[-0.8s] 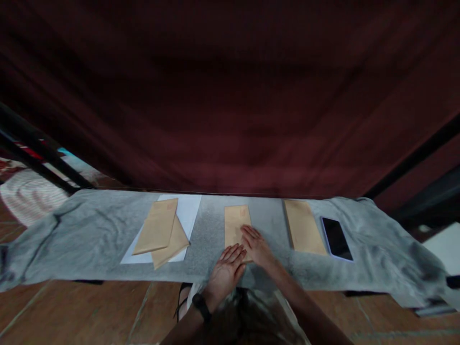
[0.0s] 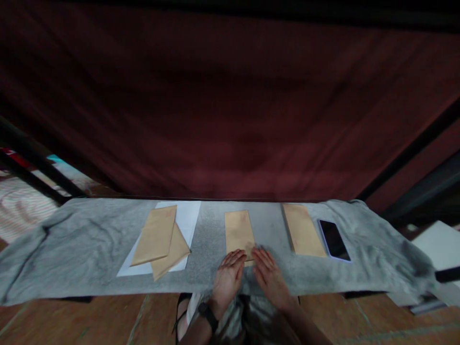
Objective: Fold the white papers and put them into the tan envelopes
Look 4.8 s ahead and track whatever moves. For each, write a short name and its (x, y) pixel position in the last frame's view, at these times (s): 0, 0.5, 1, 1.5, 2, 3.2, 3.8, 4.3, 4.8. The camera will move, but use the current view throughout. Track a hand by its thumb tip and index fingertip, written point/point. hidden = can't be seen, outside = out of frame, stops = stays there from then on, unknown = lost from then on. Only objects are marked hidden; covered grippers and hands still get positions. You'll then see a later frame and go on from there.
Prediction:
tan envelope: (240, 237) (240, 237) (240, 237) (240, 237) (240, 237) (240, 237) (242, 235) (252, 231) (239, 240)
left hand: (242, 265)/(249, 258) (253, 251)/(254, 239) (251, 232)/(250, 221) (245, 272)/(244, 252) (247, 269)/(244, 249) (236, 250)/(230, 237) (234, 254)/(225, 239) (247, 257)/(238, 242) (230, 266)/(228, 250)
right hand: (255, 269)/(249, 254) (248, 282)/(243, 269) (248, 282)/(242, 265) (247, 282)/(243, 267) (255, 282)/(253, 263) (254, 279)/(252, 262) (251, 278)/(252, 260) (260, 253)/(250, 261) (255, 267)/(248, 265)

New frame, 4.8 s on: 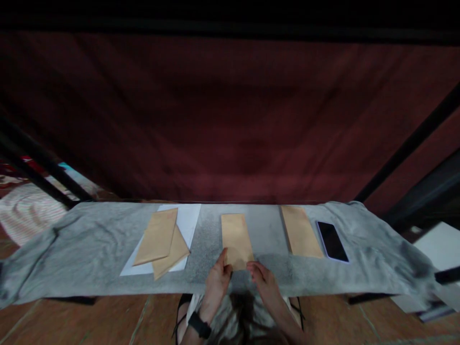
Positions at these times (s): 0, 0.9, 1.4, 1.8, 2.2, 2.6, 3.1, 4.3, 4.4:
left hand: (229, 267)/(227, 251) (249, 227)/(243, 216) (251, 247)/(250, 233) (245, 285)/(250, 263) (247, 291)/(251, 266) (244, 286)/(251, 266) (245, 291)/(250, 268) (252, 236)/(249, 221) (249, 234)/(244, 219)
right hand: (253, 267)/(246, 266) (247, 279)/(243, 262) (248, 279)/(243, 265) (255, 265)/(248, 258) (233, 238)/(232, 228) (237, 228)/(238, 219) (247, 266)/(241, 252) (252, 283)/(246, 264) (252, 283)/(246, 264)

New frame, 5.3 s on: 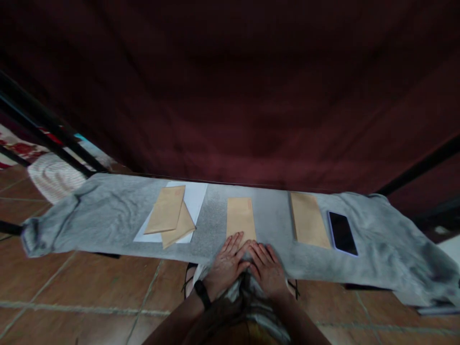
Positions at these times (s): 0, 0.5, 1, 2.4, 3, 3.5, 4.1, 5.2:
tan envelope: (241, 222) (241, 222) (241, 222) (241, 222) (240, 221) (267, 210) (308, 217) (310, 221)
left hand: (248, 264)/(250, 242) (244, 277)/(246, 249) (245, 278)/(246, 249) (241, 267)/(247, 249) (241, 265)/(248, 249) (242, 265)/(247, 246) (241, 262)/(247, 246) (161, 225)/(151, 221)
right hand: (252, 265)/(249, 249) (257, 267)/(252, 252) (257, 266)/(252, 251) (249, 263)/(247, 246) (255, 244)/(253, 235) (281, 227)/(281, 225) (326, 238)/(327, 233) (273, 254)/(270, 239)

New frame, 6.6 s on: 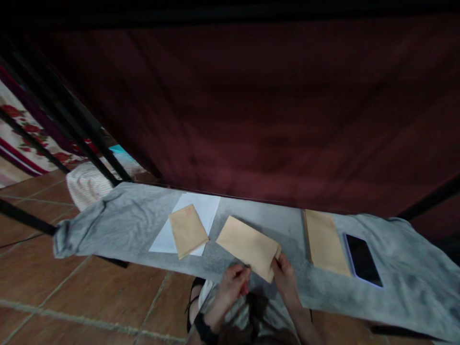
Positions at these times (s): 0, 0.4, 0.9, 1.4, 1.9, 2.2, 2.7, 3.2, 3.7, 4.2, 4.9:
tan envelope: (248, 247) (253, 248) (253, 248) (257, 243) (228, 224) (190, 233) (191, 234) (172, 230) (148, 243) (180, 231) (182, 231)
tan envelope: (188, 230) (188, 230) (188, 230) (188, 230) (188, 230) (191, 231) (194, 231) (181, 226) (160, 237) (187, 230) (189, 229)
white paper sheet: (191, 223) (191, 223) (191, 223) (191, 223) (191, 223) (191, 223) (191, 223) (196, 221) (194, 224) (252, 238) (254, 237)
left hand: (251, 269)/(248, 279) (256, 270)/(251, 243) (256, 266)/(250, 243) (249, 262)/(245, 241) (176, 241)/(172, 240) (180, 236)/(175, 238) (183, 235)/(180, 238) (169, 234)/(169, 234) (146, 248)/(146, 246) (174, 237)/(162, 231) (247, 262)/(246, 247)
right hand: (270, 257)/(268, 254) (279, 261)/(278, 255) (278, 261)/(274, 261) unknown

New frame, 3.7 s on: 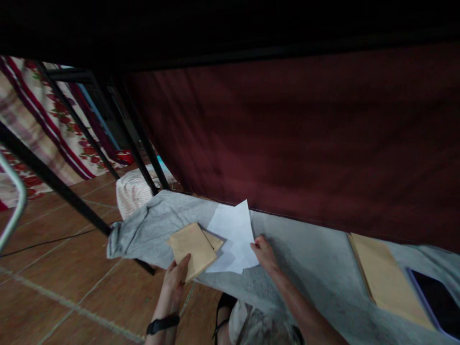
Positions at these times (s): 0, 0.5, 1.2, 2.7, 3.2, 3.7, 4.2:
tan envelope: (192, 251) (221, 243) stops
tan envelope: (201, 246) (225, 241) stops
white paper sheet: (234, 237) (297, 259) stops
left hand: (190, 256)/(190, 254) (215, 248)/(204, 240) (292, 287)/(288, 268) (281, 233)/(275, 223) (282, 234)/(276, 225) (281, 285)/(279, 265) (283, 300)/(288, 285)
right hand: (252, 244)/(256, 247) (324, 278)/(327, 280) (314, 276)/(307, 261) (300, 235)/(304, 226) (301, 281)/(299, 263) (316, 291)/(317, 273) (328, 305)/(329, 284)

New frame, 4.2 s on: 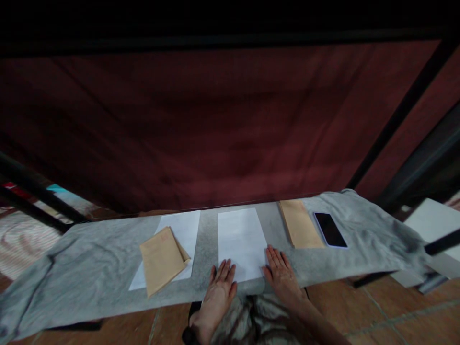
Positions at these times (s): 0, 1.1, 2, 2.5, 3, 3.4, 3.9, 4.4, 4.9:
left hand: (231, 284)/(236, 268) (220, 265)/(218, 257) (231, 257)/(233, 243) (238, 250)/(236, 237) (233, 245)/(226, 234) (235, 242)/(229, 231) (230, 246)/(230, 232) (234, 244)/(230, 232) (237, 244)/(230, 233)
right hand: (265, 268)/(265, 251) (271, 257)/(266, 259) (266, 249)/(263, 241) (243, 244)/(243, 233) (255, 242)/(257, 230) (255, 243)/(256, 230) (235, 243)/(235, 232) (251, 244)/(253, 231) (258, 253)/(258, 239)

